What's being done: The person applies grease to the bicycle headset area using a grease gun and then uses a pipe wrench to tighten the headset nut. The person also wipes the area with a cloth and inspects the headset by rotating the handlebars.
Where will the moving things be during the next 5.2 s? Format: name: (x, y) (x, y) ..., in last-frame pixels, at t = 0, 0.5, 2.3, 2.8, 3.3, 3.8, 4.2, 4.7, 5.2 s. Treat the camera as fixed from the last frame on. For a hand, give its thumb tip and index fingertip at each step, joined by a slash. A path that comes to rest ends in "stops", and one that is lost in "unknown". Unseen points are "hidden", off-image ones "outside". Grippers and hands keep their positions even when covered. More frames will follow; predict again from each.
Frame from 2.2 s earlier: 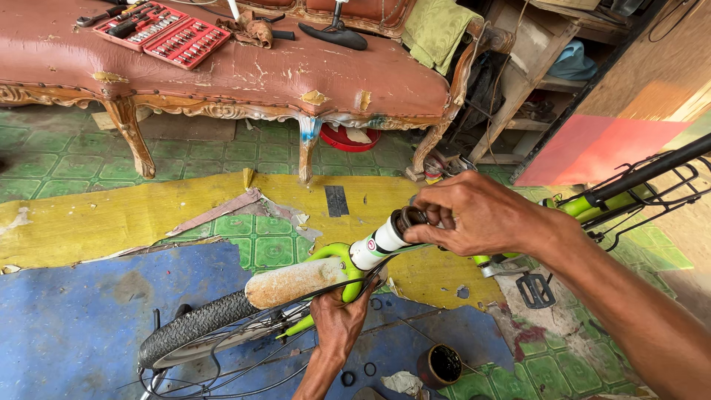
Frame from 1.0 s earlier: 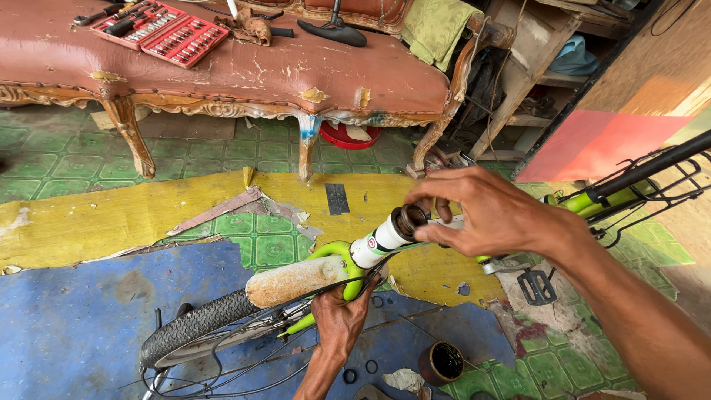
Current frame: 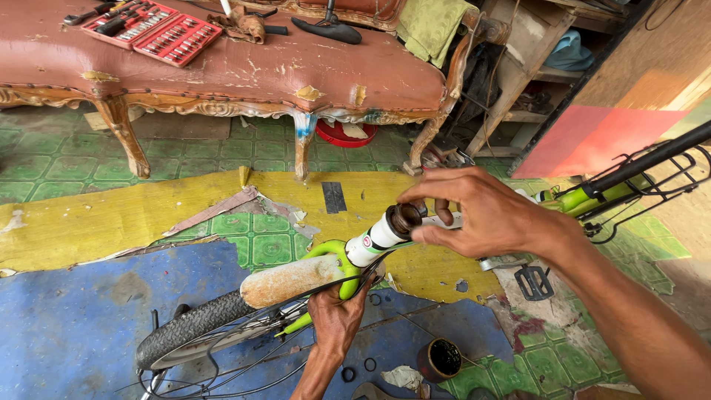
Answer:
black oil bottle with needle nozzle: hidden hidden hidden hidden hidden hidden hidden (564, 310) (553, 276)
green and white folding bicycle: (368, 246) (337, 252) hidden hidden (409, 223) (360, 260) (360, 260) (359, 251) (356, 251)
left hand: (369, 278)/(356, 269) (353, 283)/(335, 270) unknown
right hand: (401, 244)/(397, 204) (525, 288)/(530, 283) outside unknown

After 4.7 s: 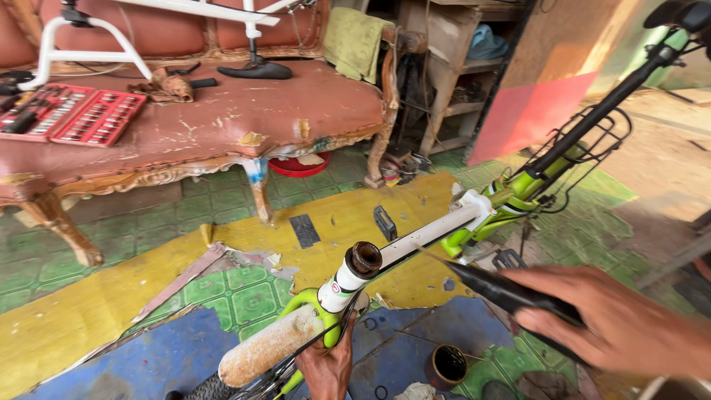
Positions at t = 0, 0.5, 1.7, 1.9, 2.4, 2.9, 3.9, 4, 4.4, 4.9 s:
black oil bottle with needle nozzle: (539, 309) (520, 277) (525, 283) (527, 286) (524, 285) (504, 280) (493, 312) (487, 327) (419, 332) (411, 340)
green and white folding bicycle: (339, 291) (336, 290) (337, 291) (338, 290) (338, 290) (339, 289) (325, 295) (321, 297) (308, 308) (330, 297)
left hand: (351, 318)/(335, 306) (349, 319)/(336, 309) (349, 318)/(336, 310) (349, 318)/(336, 311) (350, 318)/(337, 311) (349, 319)/(337, 312) (344, 321)/(324, 311) (344, 323)/(329, 317) (335, 326)/(323, 324) (347, 322)/(331, 312)
right hand: (519, 315)/(492, 280) (486, 279)/(467, 258) (489, 283)/(475, 270) (488, 286)/(474, 273) (489, 287)/(467, 267) (469, 281)/(458, 269) (493, 322)/(472, 292) (492, 343)/(479, 312) (412, 326)/(417, 314) (407, 338)/(413, 319)

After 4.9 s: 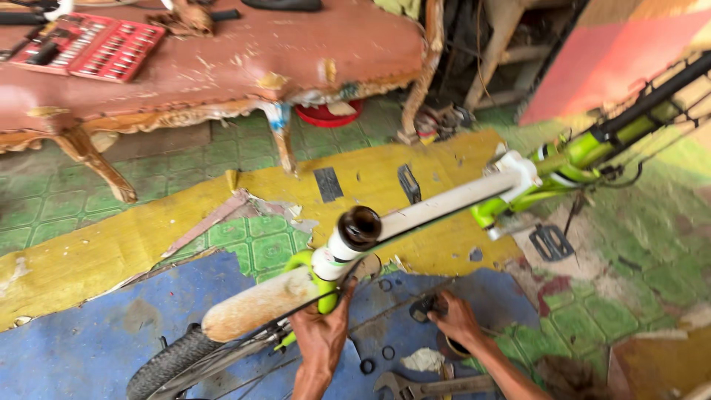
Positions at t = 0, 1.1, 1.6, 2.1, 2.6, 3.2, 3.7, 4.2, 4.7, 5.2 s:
green and white folding bicycle: (336, 258) (354, 244) stops
right hand: (418, 307)/(428, 288) (374, 236)/(388, 196) (362, 263)/(360, 199) (364, 243)/(383, 209) (364, 258)/(369, 201) (367, 257)/(369, 203) (368, 244)/(395, 204) (357, 253)/(379, 210) (363, 233)/(375, 198) (385, 263)/(352, 202)

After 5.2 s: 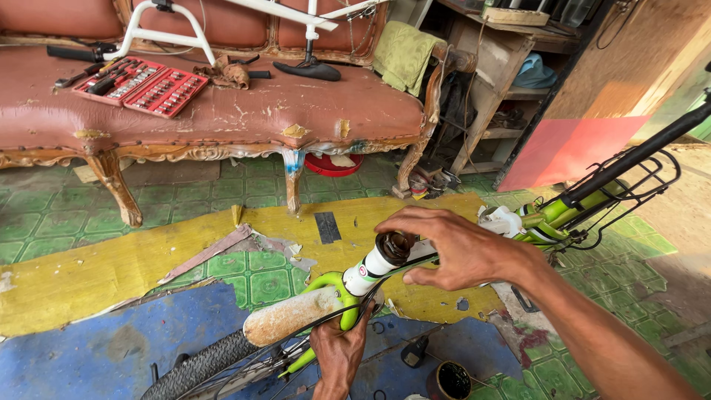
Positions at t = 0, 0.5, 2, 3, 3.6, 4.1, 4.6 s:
right hand: (407, 282)/(383, 230) (402, 279)/(381, 231) (395, 264)/(393, 230) (408, 264)/(393, 232) (405, 260)/(413, 238) (396, 261)/(396, 223) (395, 257)/(405, 235)

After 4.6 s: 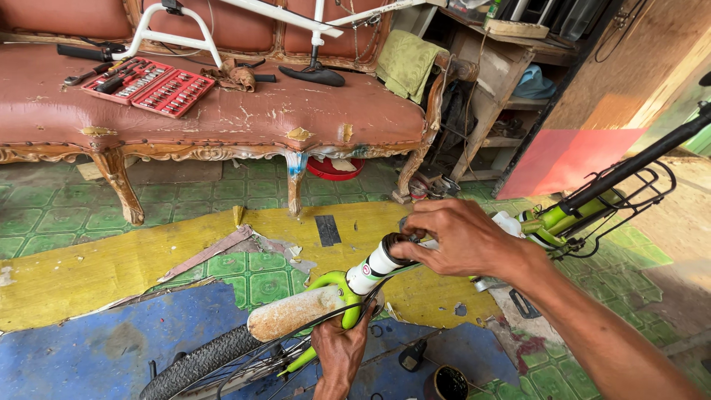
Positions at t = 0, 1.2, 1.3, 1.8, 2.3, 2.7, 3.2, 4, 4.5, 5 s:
black oil bottle with needle nozzle: (412, 356) (417, 353) (440, 364) (517, 355) (515, 354) (513, 355) (512, 356) (522, 369) (473, 328) (458, 344)
green and white folding bicycle: (368, 273) (357, 281) (360, 280) (369, 275) (372, 273) (374, 272) (373, 273) (369, 275) (350, 283) (349, 284)
right hand: (397, 256)/(407, 236) (404, 360)/(409, 345) (438, 378)/(434, 342) (546, 350)/(485, 359) (540, 334)/(479, 352) (534, 330)/(477, 349) (532, 333)/(473, 348) (538, 359)/(489, 352) (456, 321)/(466, 313) (463, 330)/(479, 323)

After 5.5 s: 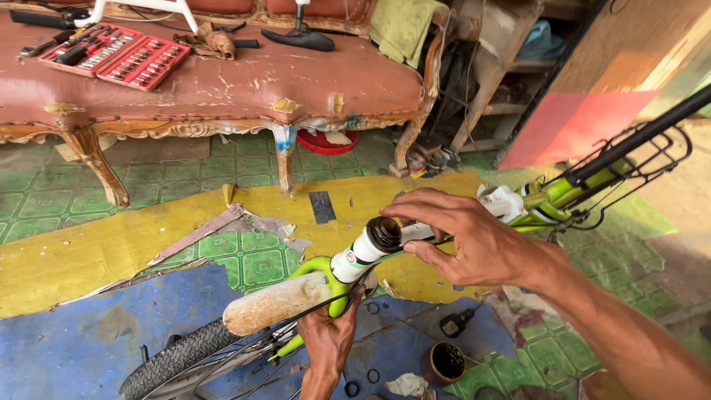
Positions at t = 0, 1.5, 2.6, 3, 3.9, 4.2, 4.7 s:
dark threaded headset nut: (384, 232) (386, 233) (383, 227) (382, 227) (376, 219) (378, 228) (378, 228)
green and white folding bicycle: (354, 261) (364, 257) (357, 257) (355, 256) (353, 249) (337, 256) (301, 265)
dirty brown rag: (535, 393) (535, 393) (535, 393) (535, 393) (535, 393) (535, 393) outside
left hand: (359, 291)/(343, 282) (365, 289)/(347, 280) (361, 289)/(346, 280) (359, 289)/(345, 280) (357, 282)/(340, 276) (348, 290)/(330, 274) (329, 292)/(324, 294)
right hand: (409, 252)/(387, 214) (393, 240)/(394, 211) (384, 241)/(383, 217) (387, 223)/(396, 207) (372, 228)/(385, 205) (415, 242)/(426, 218) outside

